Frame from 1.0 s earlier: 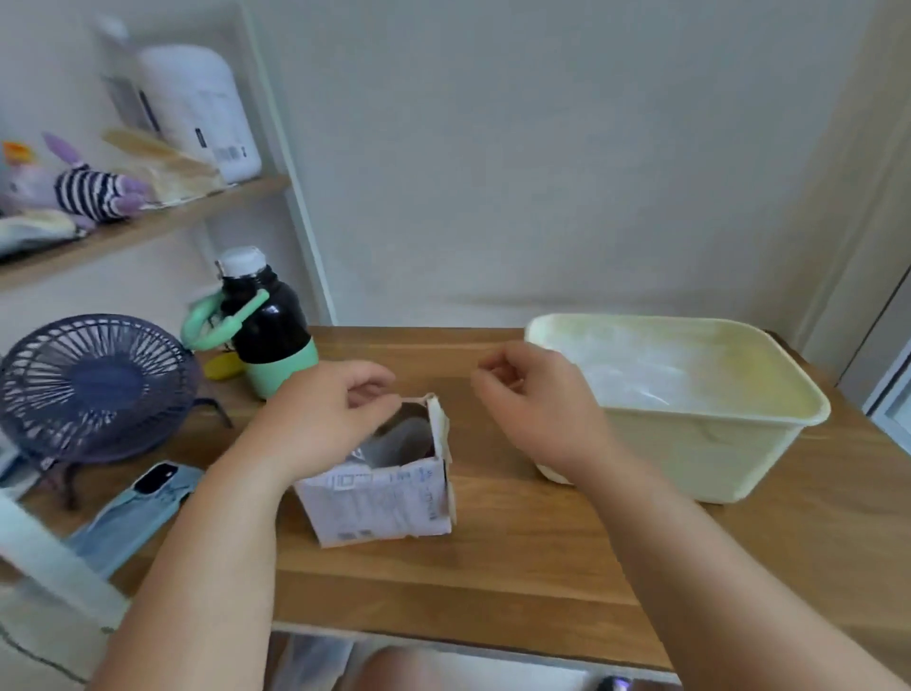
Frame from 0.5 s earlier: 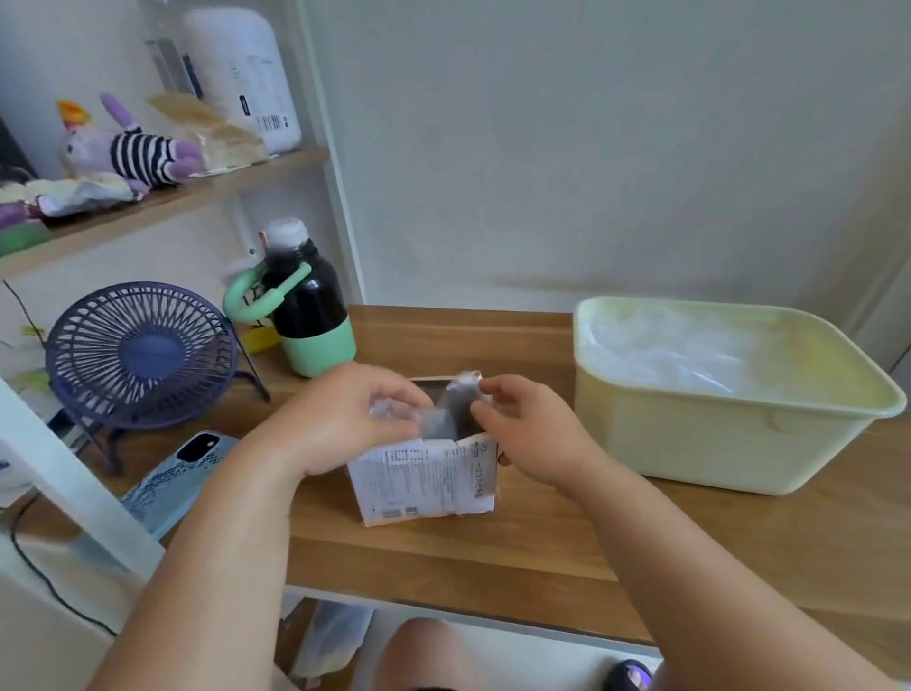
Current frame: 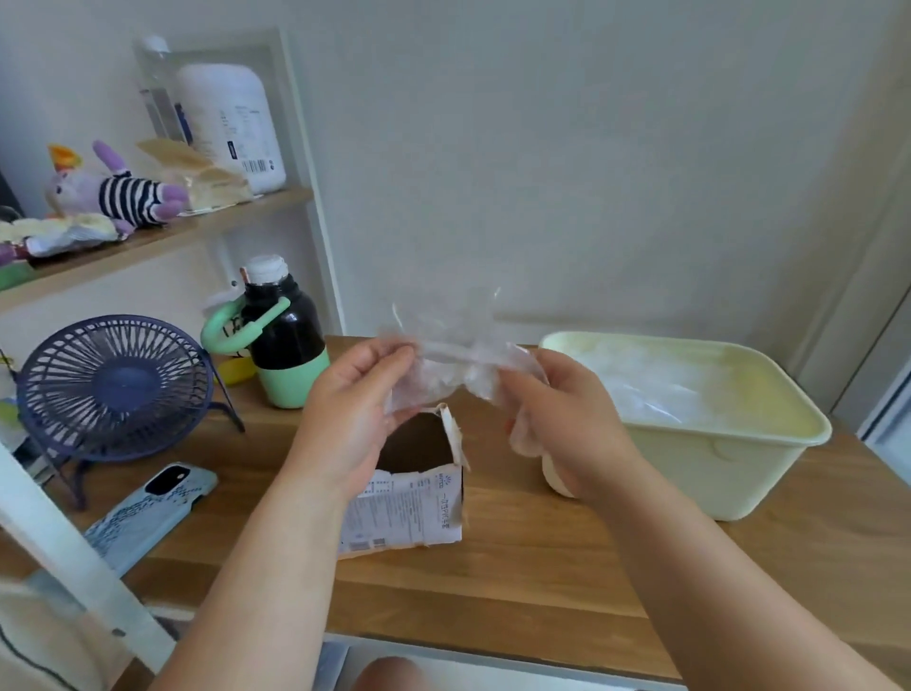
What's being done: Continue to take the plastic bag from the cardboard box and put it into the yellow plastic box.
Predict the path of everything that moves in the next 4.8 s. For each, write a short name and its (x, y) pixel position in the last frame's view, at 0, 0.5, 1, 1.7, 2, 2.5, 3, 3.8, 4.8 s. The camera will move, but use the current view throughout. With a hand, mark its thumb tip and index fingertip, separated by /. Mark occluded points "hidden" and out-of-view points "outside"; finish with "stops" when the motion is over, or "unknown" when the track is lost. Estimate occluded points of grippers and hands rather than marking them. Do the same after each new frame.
clear plastic glove-shaped bag: (455, 363) (533, 336) (528, 355) (539, 371) (596, 367) (601, 327) (685, 357) (679, 380) (651, 382)
left hand: (411, 350)/(425, 346) (451, 306)/(476, 301) (417, 297)/(439, 300) (490, 279)/(488, 270) (538, 292)/(559, 309) (536, 303)/(501, 271) (732, 418)/(724, 327) (653, 347)/(649, 330) (640, 406)/(611, 372)
right hand: (504, 363)/(491, 373) (601, 302)/(578, 329) (612, 307)/(552, 308) (599, 270)/(587, 334) (580, 313)/(577, 291) (669, 332)/(673, 300) (711, 354)/(737, 329) (744, 345)/(767, 286) (673, 412)/(670, 366)

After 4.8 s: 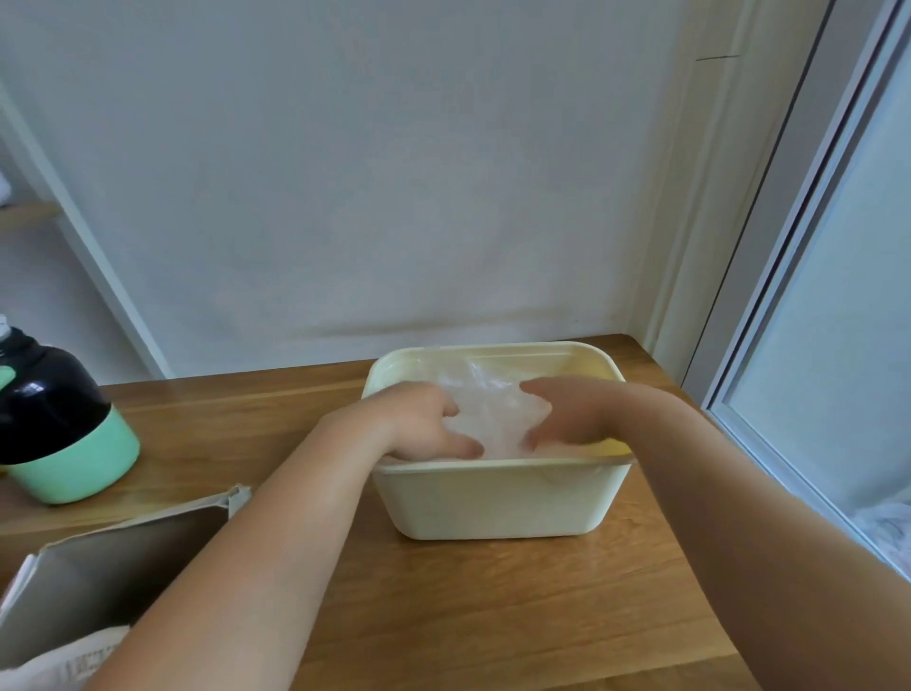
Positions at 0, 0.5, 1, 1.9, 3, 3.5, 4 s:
clear plastic glove-shaped bag: (492, 407) (469, 398) (469, 398) (469, 398) (451, 311) (457, 285) (457, 285)
small cardboard box with white label: (100, 591) (100, 591) (111, 577) (283, 493) (323, 357) stops
pale yellow plastic box: (497, 445) (497, 445) (497, 445) (489, 455) (481, 356) (481, 356) (478, 335)
left hand: (481, 440)/(457, 396) (220, 453)/(249, 449) (133, 600)/(169, 589) (261, 479)/(286, 457) (444, 307)/(454, 297) (468, 308)/(455, 327) (446, 350)/(440, 343)
right hand: (519, 437)/(519, 378) (326, 423)/(323, 411) (240, 499)/(238, 443) (493, 468)/(485, 430) (491, 343)/(488, 339) (497, 315)/(499, 326) (522, 332)/(515, 336)

